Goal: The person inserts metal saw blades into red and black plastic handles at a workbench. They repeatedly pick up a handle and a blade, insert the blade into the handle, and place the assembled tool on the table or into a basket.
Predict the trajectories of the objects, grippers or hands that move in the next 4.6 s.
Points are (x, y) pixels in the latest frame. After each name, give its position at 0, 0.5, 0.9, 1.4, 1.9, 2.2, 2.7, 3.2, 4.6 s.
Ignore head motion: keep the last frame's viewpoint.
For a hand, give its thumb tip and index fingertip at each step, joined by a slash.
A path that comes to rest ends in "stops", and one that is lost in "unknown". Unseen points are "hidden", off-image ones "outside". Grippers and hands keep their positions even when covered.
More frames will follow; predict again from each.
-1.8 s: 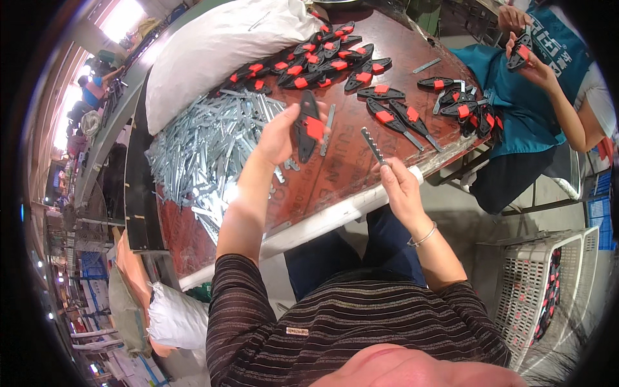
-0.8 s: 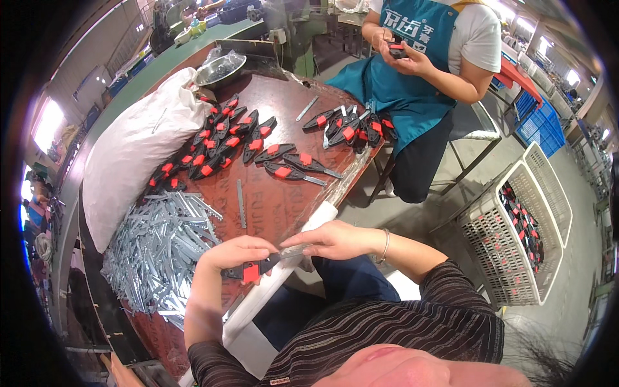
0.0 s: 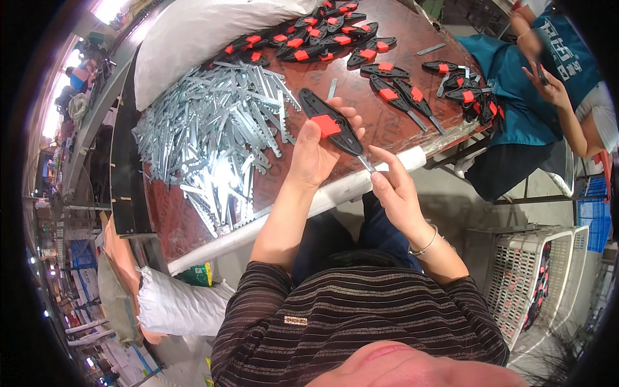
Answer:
black and red plastic handle: (330, 123) (344, 131) (387, 103) stops
metal saw blade: (367, 164) hidden hidden hidden (417, 133) stops
black and red plastic handle: (343, 41) (343, 41) (343, 41) (343, 41) (343, 41) (353, 48) (346, 63) (304, 127) (359, 124)
metal saw blade: (332, 90) (332, 90) (332, 90) (328, 116) (343, 139) (344, 145) (346, 145) (374, 139) (387, 160)
left hand: (308, 123)/(339, 101) (327, 123)/(350, 108) (288, 121)/(285, 113) (300, 121)/(294, 112) (331, 89)/(326, 74) (357, 60)/(349, 38) (343, 60)/(347, 58) (291, 114)/(321, 105) (336, 121)/(352, 103)
right hand: (373, 176)/(372, 150) (361, 163)/(376, 127) (389, 117)/(391, 98) (327, 105)/(328, 105) (359, 155)/(360, 148) (356, 159)/(363, 156) (361, 159)/(365, 153) (385, 156)/(387, 153) (366, 158)/(384, 141)

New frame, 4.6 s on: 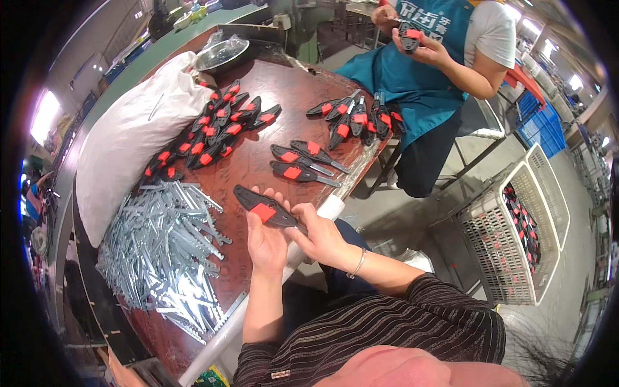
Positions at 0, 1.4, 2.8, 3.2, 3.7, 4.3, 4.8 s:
black and red plastic handle: (292, 172) (292, 172) (292, 172) (292, 172) (292, 172) (281, 181) (258, 200)
black and red plastic handle: (265, 209) (253, 217) (257, 216) (258, 215) (258, 215) (262, 212) (259, 206)
metal saw blade: (301, 228) (290, 234) (292, 233) (295, 232) (294, 233) (297, 231) hidden
black and red handle with blade: (312, 150) (309, 149) (282, 171) (279, 170) (284, 143) (286, 173) (266, 191)
black and red handle with blade: (289, 156) (289, 156) (289, 156) (289, 156) (288, 146) (290, 174) (264, 193)
left hand: (248, 214)/(256, 190) (249, 213)/(254, 202) (257, 212)/(260, 202) (260, 210)/(263, 202) (261, 209)/(264, 201) (248, 206)/(264, 198) (233, 213)/(265, 190)
right hand: (289, 232)/(297, 209) (318, 160)/(314, 143) (294, 181)/(297, 166) (294, 179)/(293, 162) (289, 157)/(298, 141) (299, 188)/(296, 166) (265, 219)/(270, 189)

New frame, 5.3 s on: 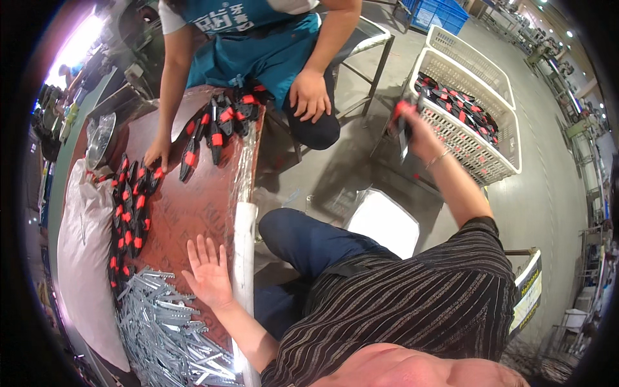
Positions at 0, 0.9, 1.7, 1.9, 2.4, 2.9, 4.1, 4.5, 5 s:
bunch of black and red saws: (249, 101) (246, 100) (244, 107) (243, 109) (242, 115) (234, 119) (375, 128) (422, 86) hidden
left hand: (181, 272)/(190, 240) (188, 262)/(195, 235) (194, 258)/(201, 231) (195, 257)/(201, 231) (196, 254)/(200, 230) (194, 254)/(198, 232) (187, 267)/(191, 245) (183, 275)/(184, 250) (188, 262)/(189, 240)
right hand: (401, 107)/(396, 113) (236, 101)/(252, 76) (224, 113)/(234, 107) (226, 118)/(236, 109) (226, 122)/(238, 108) (220, 129)/(230, 115) (378, 101)/(375, 105) (412, 94)/(414, 97) (231, 148)/(220, 145)

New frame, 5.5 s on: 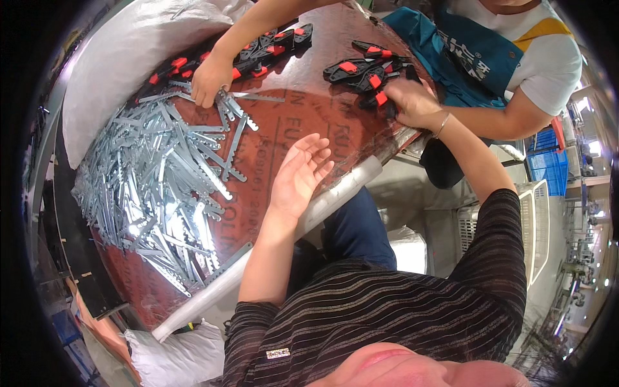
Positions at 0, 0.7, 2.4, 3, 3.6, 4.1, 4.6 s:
bunch of black and red saws: (350, 71) (341, 72) (319, 60) (454, 198) hidden hidden hidden
left hand: (301, 151)/(317, 136) (303, 151)/(317, 139) (304, 148)/(316, 137) (276, 150)/(296, 137) (278, 152)/(297, 136) (295, 151)/(311, 137) (297, 153)/(313, 140)
right hand: (399, 107)/(388, 94) (361, 88)/(334, 54) (335, 86)/(332, 53) (452, 224)/(460, 197) (455, 168)/(464, 146) (385, 61)/(377, 42) (379, 58)/(374, 42)

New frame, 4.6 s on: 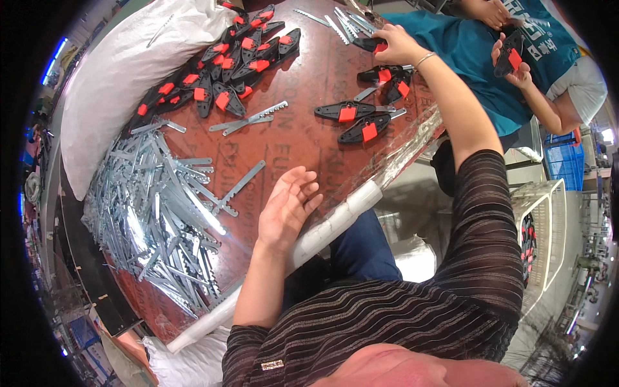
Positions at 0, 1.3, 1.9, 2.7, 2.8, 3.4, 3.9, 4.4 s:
bunch of black and red saws: (377, 50) (337, 106) (365, 132) (420, 198) (468, 217) hidden hidden hidden
black and red handle with blade: (346, 112) (336, 113) (364, 138) (429, 209) (474, 226) hidden hidden hidden
black and red handle with blade: (367, 130) (367, 130) (368, 140) (425, 210) (470, 225) hidden hidden hidden
left hand: (284, 188)/(303, 168) (285, 179)/(301, 161) (284, 177)/(299, 159) (259, 177)/(279, 157) (256, 180)/(278, 161) (319, 205)/(324, 175) outside (147, 114)/(137, 123)
right hand: (379, 59)/(373, 40) (350, 118)/(339, 93) (381, 138)/(359, 115) (431, 198)/(430, 185) (471, 222)/(476, 207) (477, 219)/(478, 207) (290, 220)/(287, 219) (313, 188)/(308, 173)

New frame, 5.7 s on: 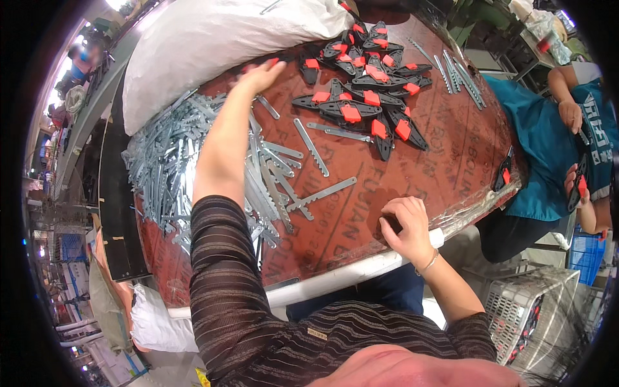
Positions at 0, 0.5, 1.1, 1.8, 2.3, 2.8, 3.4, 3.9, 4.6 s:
pile of black and red handles: (366, 82) (383, 100) (385, 106) stops
black and red plastic handle: (349, 113) (370, 142) (370, 180) (326, 253) (328, 240) (273, 218) (294, 225) (313, 244) (365, 242)
metal saw blade: (324, 193) (324, 193) (324, 193) (324, 193) (324, 193) (326, 192) (343, 254) (361, 266) hidden
left hand: (288, 66)/(271, 60) (386, 123)/(372, 98) (369, 167)/(365, 150) (324, 219)/(348, 220) (310, 204)/(346, 202) (258, 201)/(281, 175) (272, 205)/(295, 180) (294, 227)/(311, 192) (264, 188)/(263, 171)
right hand: (388, 220)/(391, 212) (385, 217)/(389, 212) (391, 203)/(395, 197) (357, 227)/(352, 195) (356, 190)/(351, 176) (344, 192)/(346, 184) (370, 263)/(368, 253) (372, 274)/(375, 262) (400, 229)/(401, 219)

